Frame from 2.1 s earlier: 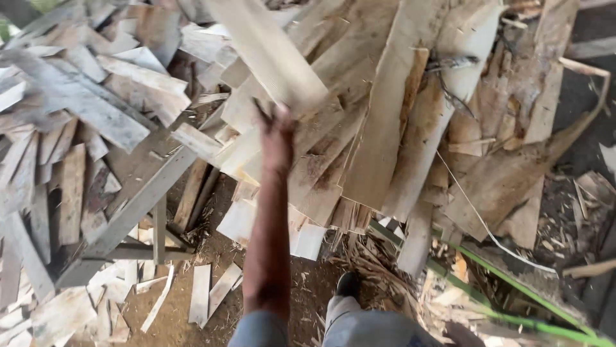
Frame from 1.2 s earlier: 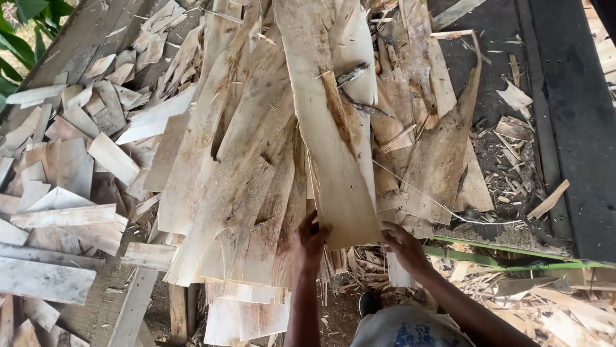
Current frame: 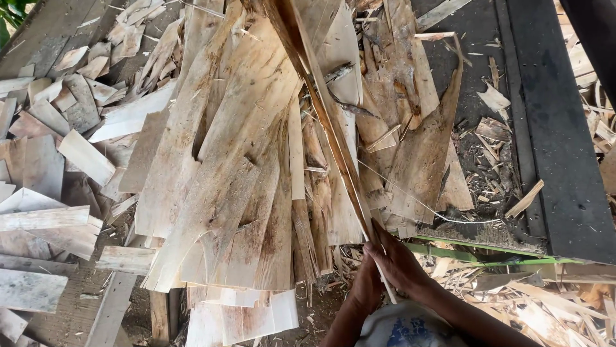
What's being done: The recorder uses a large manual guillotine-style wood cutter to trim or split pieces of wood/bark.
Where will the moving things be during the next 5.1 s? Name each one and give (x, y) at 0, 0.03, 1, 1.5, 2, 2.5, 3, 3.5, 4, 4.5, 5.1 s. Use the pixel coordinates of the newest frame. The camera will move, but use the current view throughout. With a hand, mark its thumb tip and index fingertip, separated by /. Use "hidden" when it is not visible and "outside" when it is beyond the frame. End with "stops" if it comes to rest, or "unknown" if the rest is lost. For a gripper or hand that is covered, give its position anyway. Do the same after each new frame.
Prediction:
long orange-stained veneer strip: (337, 135) (336, 136) (384, 147) (402, 156) (433, 148) (454, 161) (438, 170) (549, 183) (528, 179) (541, 183) (506, 141)
long veneer strip with dark bark patch: (325, 125) (325, 127) (321, 148) (315, 143) (306, 123) stops
left hand: (365, 248)/(387, 246) (365, 248)/(387, 247) (339, 256)/(335, 250) (331, 244)/(324, 240) (377, 259)/(355, 238) (465, 284)/(454, 263) (440, 304)/(446, 287) (592, 337)/(569, 294) (505, 258)/(492, 248) (516, 186)/(510, 188) (512, 184)/(503, 176)
right hand: (367, 244)/(375, 219) (367, 243)/(376, 217) (441, 243)/(439, 238) (477, 277)/(475, 274) (497, 282)/(490, 273) (501, 292)/(486, 279) (435, 340)/(455, 297) outside/(578, 313) outside/(588, 327) outside/(596, 334) (604, 346)/(582, 324)

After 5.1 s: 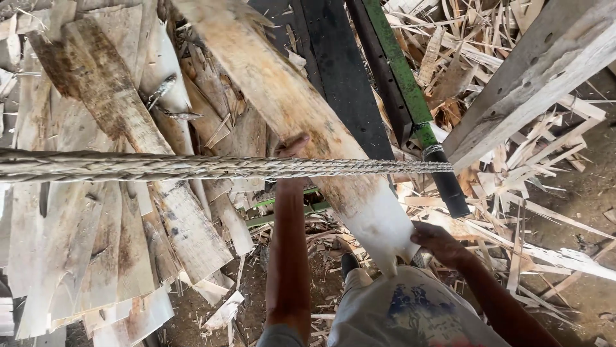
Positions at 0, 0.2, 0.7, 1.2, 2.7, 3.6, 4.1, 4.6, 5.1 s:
long orange-stained veneer strip: (289, 106) (242, 107) (220, 150) (217, 153) (190, 187) (218, 219) (212, 218) (189, 188) (216, 192)
green cutter blade lever with black handle: (395, 72) (395, 72) (388, 67) (369, 63) (363, 70) (354, 94) stops
left hand: (305, 138)/(302, 133) (280, 143)/(268, 124) (241, 164)/(250, 152) (255, 141)/(259, 140) (271, 176)/(272, 177) (270, 226)/(270, 229) (267, 219)/(270, 220) (214, 185)/(185, 195) (202, 213)/(216, 199)
right hand: (411, 237)/(405, 226) (426, 210)/(420, 198) (452, 196)/(438, 172) (423, 185)/(428, 159) (447, 182)/(444, 178) unknown

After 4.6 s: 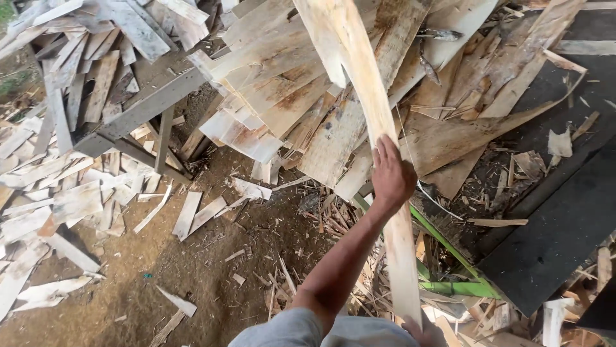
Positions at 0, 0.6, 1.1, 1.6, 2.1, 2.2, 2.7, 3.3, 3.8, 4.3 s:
long orange-stained veneer strip: (380, 125) (379, 151) (364, 127) (360, 122) (510, 178) (516, 209) (526, 255) (547, 262) (549, 265) (529, 245)
green cutter blade lever with black handle: (602, 308) (602, 308) (602, 308) (602, 308) (602, 308) (602, 308) (602, 308) outside outside outside
left hand: (410, 161)/(386, 136) (353, 144)/(367, 147) (359, 138)/(356, 135) (361, 141)/(360, 133) (523, 218)/(516, 202) (496, 248)/(493, 216) (441, 341)/(450, 307) (467, 336)/(472, 307) (465, 336)/(466, 312) (436, 311)/(446, 301)

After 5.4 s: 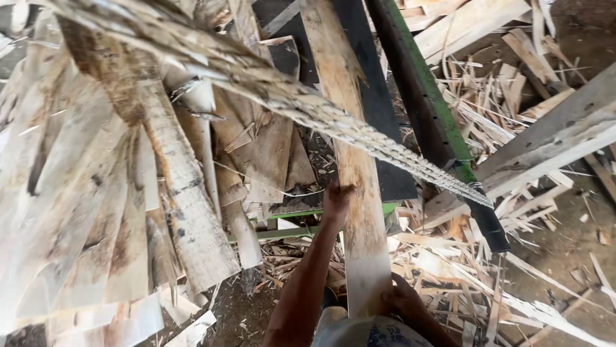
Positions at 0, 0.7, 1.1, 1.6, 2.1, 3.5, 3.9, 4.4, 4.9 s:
long orange-stained veneer strip: (353, 154) (176, 193) (9, 315) outside outside outside hidden hidden hidden
long veneer strip with dark bark patch: (171, 149) (171, 149) (171, 149) (171, 149) (171, 149) (248, 138) (362, 133) (390, 129) (386, 130)
green cutter blade lever with black handle: (424, 96) (424, 96) (424, 96) (424, 96) (424, 96) (424, 96) (424, 96) (424, 96) (423, 81)
left hand: (355, 189)/(348, 177) (158, 242)/(145, 232) outside (152, 342)/(154, 334) (221, 266)/(206, 258) (278, 245)/(279, 229) (358, 251)/(359, 241) (390, 254)/(388, 251) (400, 249)/(398, 243)
right hand: (383, 295)/(382, 276) (307, 260)/(294, 240) (97, 311)/(89, 283) (194, 341)/(185, 335) (288, 307)/(280, 295) (265, 190)/(272, 166) (371, 202)/(376, 185) (415, 208)/(412, 203) (454, 212)/(455, 203)

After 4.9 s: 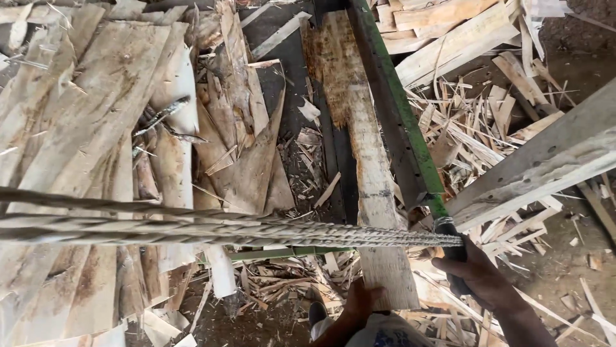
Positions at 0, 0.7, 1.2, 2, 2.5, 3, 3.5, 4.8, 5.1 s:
long veneer strip with dark bark patch: (371, 159) (368, 150) (365, 123) (355, 138) (358, 154) (356, 154) (354, 148) (351, 123) (329, 149)
green cutter blade lever with black handle: (402, 116) (396, 119) (394, 125) (412, 116) (412, 109) stops
thin wood offcut sliver: hidden hidden hidden (388, 151) (396, 170) (399, 171) (396, 166) hidden hidden
left hand: (384, 292)/(383, 284) (385, 285)/(383, 280) (381, 222)/(376, 216) (361, 256)/(357, 244) (362, 286)/(360, 279) (360, 295)/(359, 288) (361, 288)/(361, 279) (367, 194)/(354, 172) (338, 193)/(330, 179)
right hand: (438, 262)/(441, 249) (434, 258)/(445, 244) (421, 264)/(431, 252) (453, 249)/(450, 242) (395, 218)/(394, 235) (392, 227)/(393, 238) (399, 244)/(402, 249) (374, 269)/(374, 246) (375, 264)/(374, 255)

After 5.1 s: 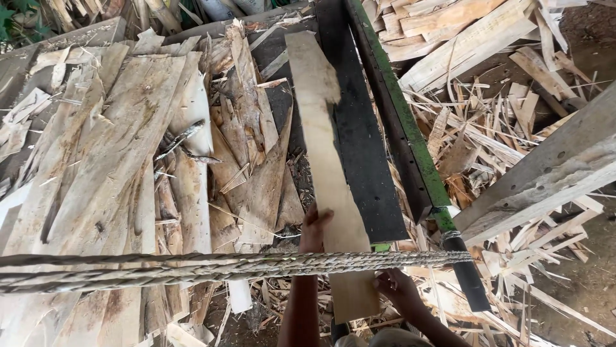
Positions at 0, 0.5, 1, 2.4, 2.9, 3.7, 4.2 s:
long veneer strip with dark bark patch: (325, 169) (318, 179) (334, 171) (338, 172) (339, 175) (306, 179) (354, 186)
green cutter blade lever with black handle: (404, 125) (404, 125) (404, 125) (391, 120) (391, 121) (387, 129) (392, 132)
left hand: (333, 213)/(326, 198) (327, 232)/(318, 209) (330, 240)/(318, 210) (359, 289)/(355, 276) (323, 322)/(317, 300) (280, 325)/(279, 290) (341, 284)/(342, 266)
right hand: (375, 283)/(374, 273) (355, 289)/(352, 276) (357, 289)/(356, 282) (450, 263)/(443, 238) (448, 263)/(445, 243) (444, 266)/(441, 253) (447, 267)/(443, 246)

